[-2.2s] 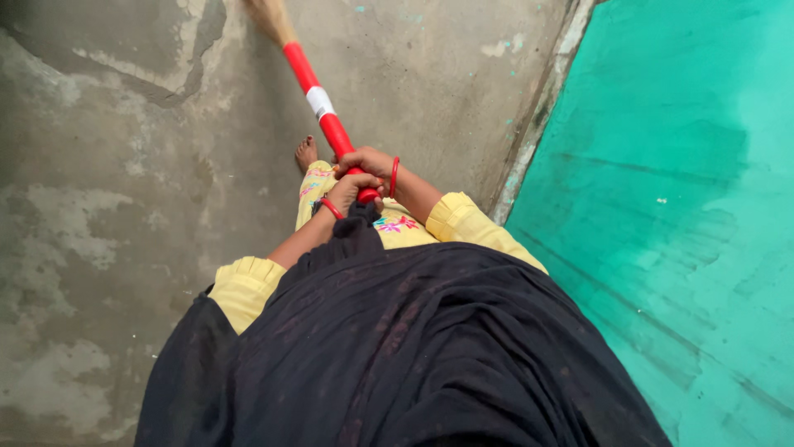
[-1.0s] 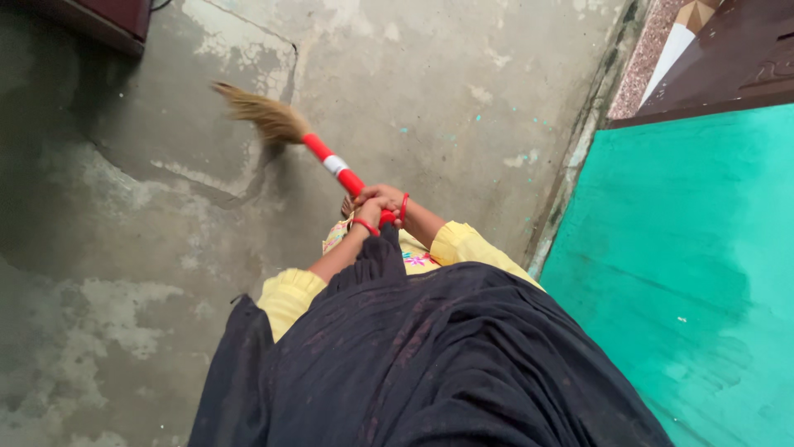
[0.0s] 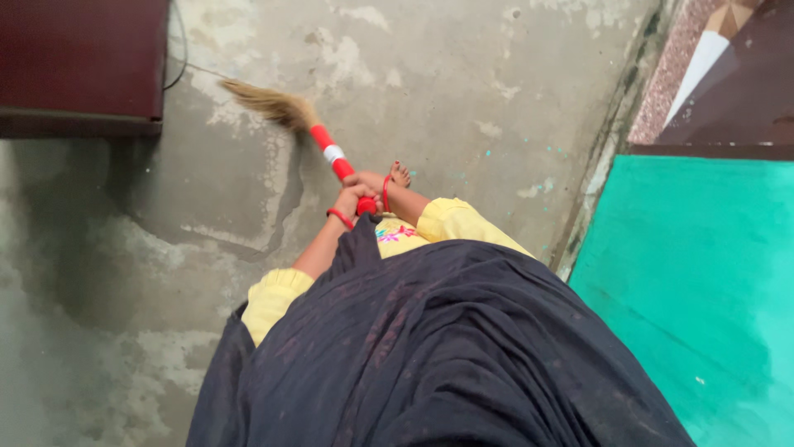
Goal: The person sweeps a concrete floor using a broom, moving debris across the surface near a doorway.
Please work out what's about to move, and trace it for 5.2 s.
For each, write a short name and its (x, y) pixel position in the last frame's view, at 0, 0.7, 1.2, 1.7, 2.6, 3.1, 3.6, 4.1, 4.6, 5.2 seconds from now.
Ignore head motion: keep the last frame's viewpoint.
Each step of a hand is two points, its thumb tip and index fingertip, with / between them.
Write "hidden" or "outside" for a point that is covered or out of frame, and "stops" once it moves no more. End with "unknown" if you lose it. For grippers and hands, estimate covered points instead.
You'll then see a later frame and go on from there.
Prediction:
grass broom with red handle: (323, 137) (480, 94) (387, 55) outside outside outside outside outside outside outside
left hand: (370, 191)/(371, 192) (393, 164)/(395, 163) (332, 117)/(333, 119) (360, 87)/(361, 89) outside outside outside outside outside outside
right hand: (340, 185)/(340, 192) (401, 133)/(399, 134) (326, 87)/(322, 91) (355, 40)/(355, 46) outside outside outside outside outside outside

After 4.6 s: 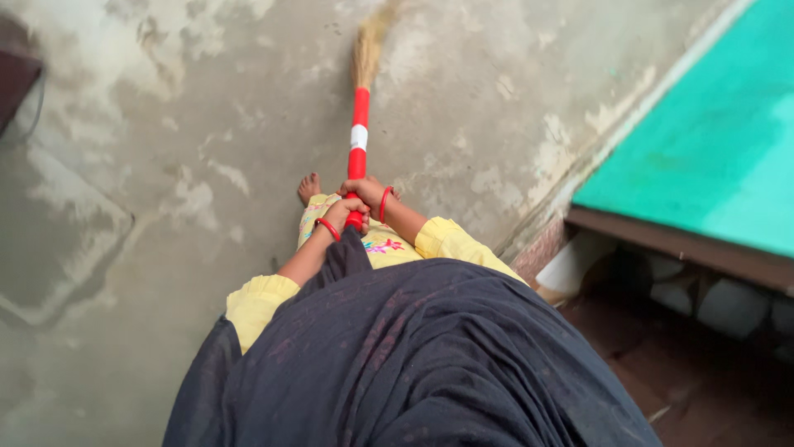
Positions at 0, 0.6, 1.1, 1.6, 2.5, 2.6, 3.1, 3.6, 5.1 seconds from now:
grass broom with red handle: (361, 107) (337, 125) outside (199, 24) outside outside outside outside outside
left hand: (365, 208)/(365, 211) (397, 178)/(398, 182) (388, 118)/(390, 122) (304, 59)/(309, 68) outside outside outside outside outside
right hand: (344, 189)/(343, 188) (360, 175)/(359, 179) (360, 99)/(363, 103) (264, 75)/(269, 84) outside outside outside outside outside

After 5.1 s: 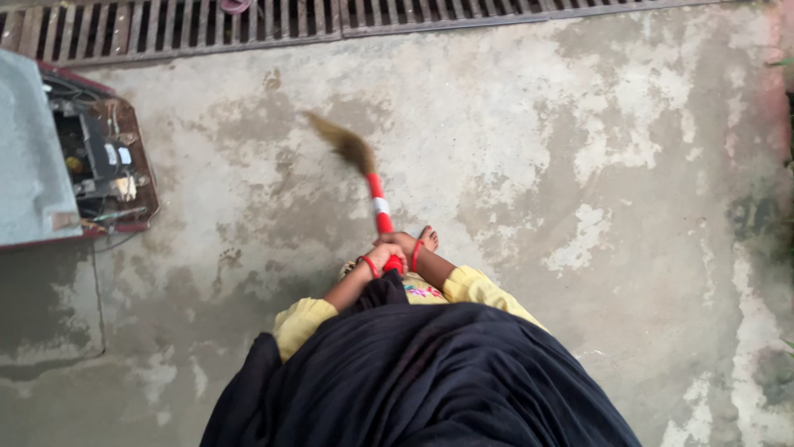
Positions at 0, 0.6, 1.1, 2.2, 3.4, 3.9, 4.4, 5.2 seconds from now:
grass broom with red handle: (375, 186) (475, 126) (465, 96) (596, 68) (755, 22) (793, 5) outside outside
left hand: (404, 251)/(406, 255) (457, 216)/(455, 219) (468, 175)/(465, 179) (544, 122)/(542, 124) (669, 28)/(665, 31) (718, 23)/(713, 25) (776, 69)/(770, 70) outside
right hand: (375, 241)/(373, 245) (443, 190)/(439, 192) (448, 143)/(444, 147) (544, 95)/(541, 96) (700, 4)/(693, 7) outside outside outside

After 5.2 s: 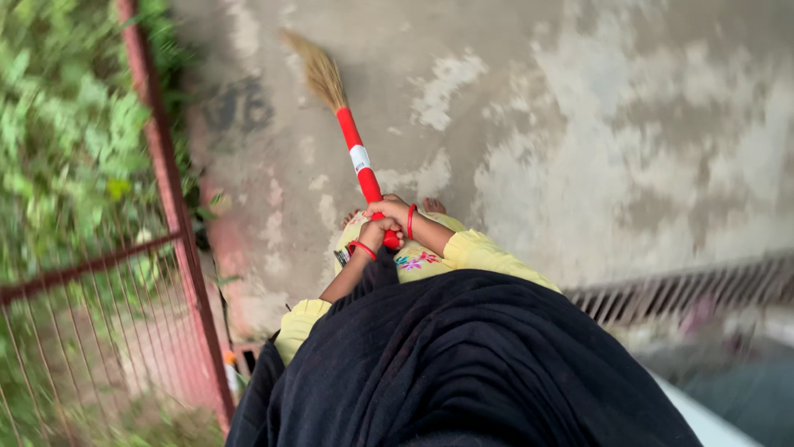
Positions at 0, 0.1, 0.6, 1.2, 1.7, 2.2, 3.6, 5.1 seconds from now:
grass broom with red handle: (350, 128) (375, 114) (497, 200) (448, 116) (557, 59) (551, 46) outside outside
left hand: (392, 225)/(394, 227) (398, 229)/(401, 231) (423, 251)/(423, 252) (415, 182)/(414, 184) (492, 146)/(491, 149) (493, 79)/(490, 84) outside/(595, 5) outside
right hand: (368, 211)/(369, 214) (376, 210)/(378, 209) (428, 226)/(426, 228) (401, 162)/(404, 168) (493, 116)/(487, 119) (488, 59)/(483, 63) outside outside

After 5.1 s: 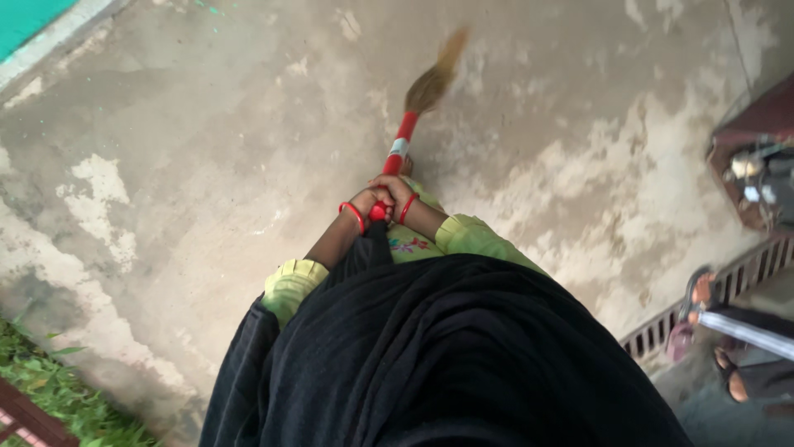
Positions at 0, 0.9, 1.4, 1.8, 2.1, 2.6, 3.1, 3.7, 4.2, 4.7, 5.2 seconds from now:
grass broom with red handle: (407, 127) outside outside outside (188, 31) (224, 95) (218, 263) (220, 276) (278, 331) (244, 372) outside
left hand: (390, 199)/(389, 200) (388, 115)/(388, 115) (351, 56)/(352, 59) (299, 36)/(301, 36) (313, 32)/(315, 30) (303, 77)/(304, 77) (271, 164)/(271, 162) (201, 205)/(203, 204) (205, 249)/(209, 250) (187, 331)/(186, 326) (216, 378)/(218, 376)
right hand: (372, 179)/(371, 180) (370, 89)/(369, 95) (323, 41)/(330, 48) (272, 54)/(277, 63) (289, 55)/(294, 60) (290, 103)/(298, 101) (275, 197)/(278, 198) (227, 233)/(235, 228) (235, 262)/(239, 262) (226, 338)/(235, 333) (246, 386)/(247, 385)

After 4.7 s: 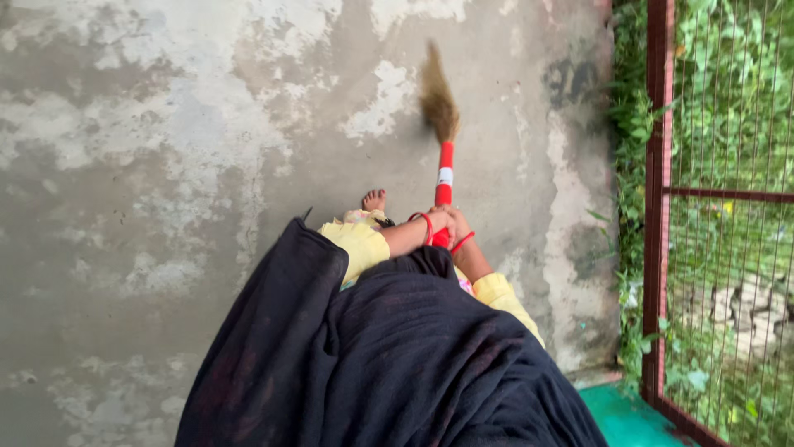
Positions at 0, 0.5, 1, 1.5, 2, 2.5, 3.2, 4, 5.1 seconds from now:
grass broom with red handle: (447, 155) (485, 56) (538, 40) outside outside outside outside outside outside
left hand: (463, 223)/(462, 227) (467, 170)/(466, 169) (550, 112)/(546, 109) (536, 51)/(533, 53) outside outside outside outside outside
right hand: (435, 202)/(428, 198) (451, 142)/(452, 141) (525, 86)/(525, 89) (511, 31)/(510, 33) outside outside outside outside outside

